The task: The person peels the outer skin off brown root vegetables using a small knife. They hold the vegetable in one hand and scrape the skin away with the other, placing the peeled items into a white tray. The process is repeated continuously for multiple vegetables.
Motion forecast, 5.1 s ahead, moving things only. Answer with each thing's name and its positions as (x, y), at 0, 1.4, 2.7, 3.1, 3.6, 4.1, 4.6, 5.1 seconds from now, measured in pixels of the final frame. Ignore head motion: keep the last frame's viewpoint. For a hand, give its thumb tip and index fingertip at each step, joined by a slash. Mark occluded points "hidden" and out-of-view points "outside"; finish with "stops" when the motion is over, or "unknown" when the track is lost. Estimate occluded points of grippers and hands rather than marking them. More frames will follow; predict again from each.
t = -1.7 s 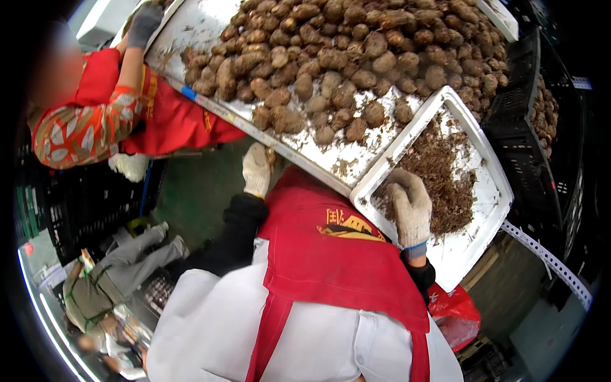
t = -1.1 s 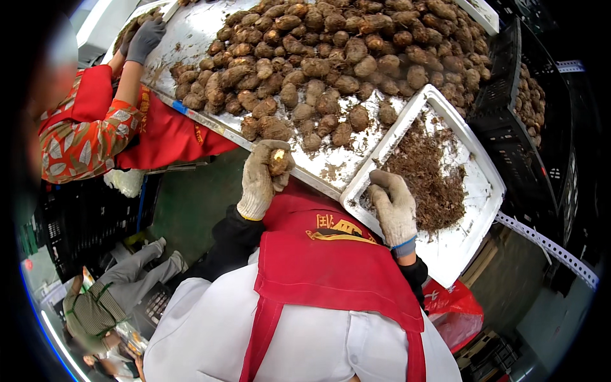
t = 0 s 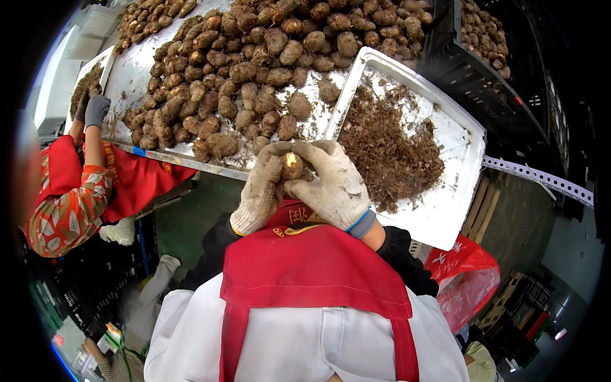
small brown taro with pale cut end: (292, 166) (299, 173) (301, 172) (304, 170) (295, 163) (287, 155) (279, 148) (263, 173)
left hand: (274, 158)/(291, 149) (293, 173)/(301, 163) (276, 163)/(286, 159) (295, 166)/(308, 172) (294, 156)/(288, 150) (295, 162)/(293, 147) (264, 139)/(287, 142) (266, 154)/(268, 172)
right hand: (294, 185)/(292, 146) (304, 188)/(308, 161) (293, 188)/(309, 164) (302, 186)/(308, 159) (330, 170)/(338, 145) (316, 178)/(321, 155) (321, 173)/(326, 153) (327, 178)/(332, 157)

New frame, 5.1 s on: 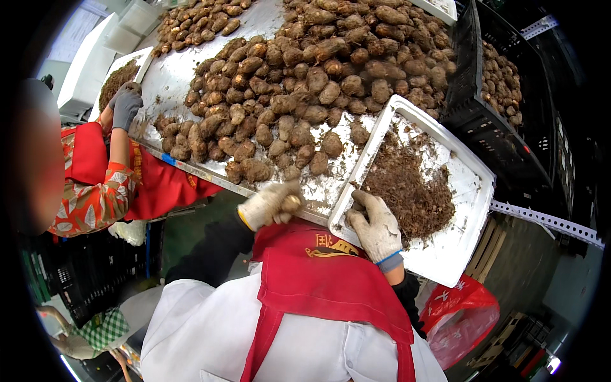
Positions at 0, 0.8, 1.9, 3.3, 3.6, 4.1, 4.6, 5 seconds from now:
oval hairy reddish-brown taro: (305, 156) (304, 153) (334, 170) (359, 197) (360, 199) (361, 203) (365, 198) (363, 195)
left hand: (297, 185)/(296, 202) (305, 161)/(301, 157) (323, 174)/(334, 157) (356, 206)/(357, 178) (358, 197)/(358, 183) (355, 202)/(357, 184) (350, 200)/(358, 186) (372, 187)/(374, 172)
right hand: (352, 214)/(358, 195) (354, 223)/(359, 207) (351, 221)/(354, 205) (376, 208)/(364, 191) (369, 204)/(368, 186) (383, 196)/(370, 184) (355, 211)/(373, 180) (362, 210)/(376, 178)

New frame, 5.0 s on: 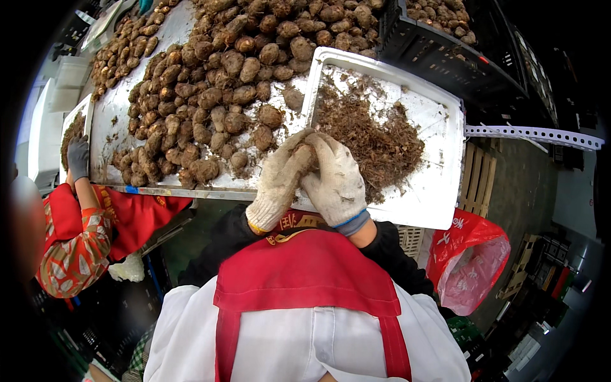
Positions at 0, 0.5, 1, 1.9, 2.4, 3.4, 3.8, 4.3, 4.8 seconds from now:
oval hairy reddish-brown taro: (305, 159) (304, 159) (307, 161) (330, 169) (346, 160) (349, 165) (350, 166) (348, 166) (352, 151)
left hand: (306, 147)/(312, 131) (280, 130)/(303, 133) (287, 143)/(295, 135) (327, 139)/(337, 121) (342, 138)/(359, 108) (368, 149)/(381, 120) (352, 115)/(363, 116) (350, 151)/(347, 142) (350, 155)/(339, 148)
right hand: (310, 175)/(313, 137) (310, 174)/(311, 138) (304, 175)/(310, 142) (348, 143)/(324, 139) (361, 129)/(336, 128) (338, 165)/(342, 150) (357, 161)/(366, 138) (360, 148)/(350, 155) (353, 158)/(367, 138)

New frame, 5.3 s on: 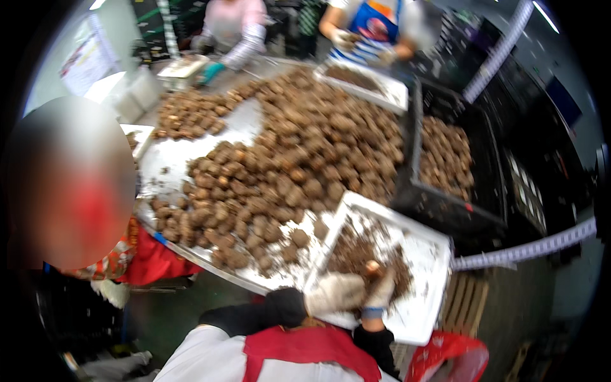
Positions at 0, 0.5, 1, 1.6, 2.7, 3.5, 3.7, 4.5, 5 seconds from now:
oval hairy reddish-brown taro: (372, 271) (357, 272) (365, 276) (351, 287) (348, 284) (339, 269) (347, 270) (334, 274) (333, 276)
left hand: (360, 297)/(353, 293) (357, 275)/(345, 273) (361, 291)/(357, 290) (358, 277)/(346, 284) (345, 271)/(357, 274) (337, 276)/(344, 258) (344, 284)/(346, 257) (323, 262)/(338, 268) (321, 264)/(338, 270)
right hand: (392, 266)/(378, 258) (377, 270)/(360, 270) (378, 274)/(371, 279) (363, 280)/(359, 272) (348, 286)/(353, 273) (369, 278)/(376, 269) (359, 281)/(367, 264) (350, 272)/(356, 258) (369, 266)/(366, 265)

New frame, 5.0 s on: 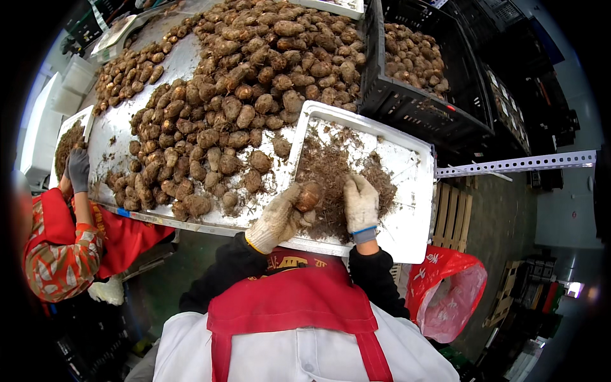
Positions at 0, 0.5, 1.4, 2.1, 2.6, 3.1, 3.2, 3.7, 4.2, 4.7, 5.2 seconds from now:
oval hairy reddish-brown taro: (307, 197) (311, 195) (307, 205) (310, 208) (313, 211) (307, 205) (305, 201) (311, 199) (301, 195) (312, 201) (314, 201)
left hand: (291, 186)/(311, 189) (300, 186)/(316, 180) (317, 205)/(313, 191) (311, 195)/(312, 197) (314, 198)/(312, 204) (312, 201)/(309, 192) (311, 198)/(308, 190) (318, 202)/(312, 189) (310, 197)/(308, 187) (315, 203)/(310, 192) (315, 205)/(312, 193)
right hand: (347, 179)/(343, 179) (345, 181)/(345, 176) (327, 202)/(315, 188) (316, 207)/(314, 191) (323, 205)/(321, 196) (347, 194)/(345, 190) (342, 195)/(340, 190) (324, 193)/(318, 187) (316, 191)/(309, 184) (325, 197)/(321, 189) (328, 203)/(328, 189)

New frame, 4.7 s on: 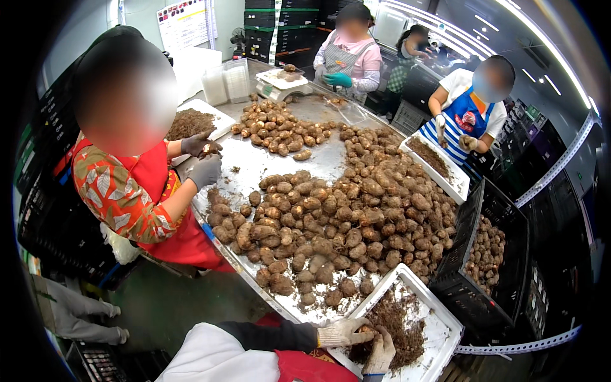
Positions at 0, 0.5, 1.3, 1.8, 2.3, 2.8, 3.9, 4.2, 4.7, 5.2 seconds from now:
oval hairy reddish-brown taro: (368, 333) (369, 334) (369, 332) (367, 330) (370, 333) (363, 333) (367, 323) (359, 319) (359, 327) (368, 328)
left hand: (372, 336)/(367, 327) (375, 338)/(370, 328) (373, 332)/(373, 325) (374, 331)/(371, 325) (374, 335)/(375, 324) (372, 329)/(372, 324) (367, 315)/(372, 317) (358, 305)/(368, 315) (360, 311)/(367, 328) (371, 322)/(370, 320)
right hand: (380, 335)/(377, 328) (378, 340)/(381, 330) (377, 338)/(374, 335) (377, 340)/(372, 339) (367, 340)/(364, 337) (372, 342)/(367, 341) (372, 329)/(376, 326) (386, 335)/(395, 323) (389, 331)/(386, 329) (383, 340)/(377, 336)

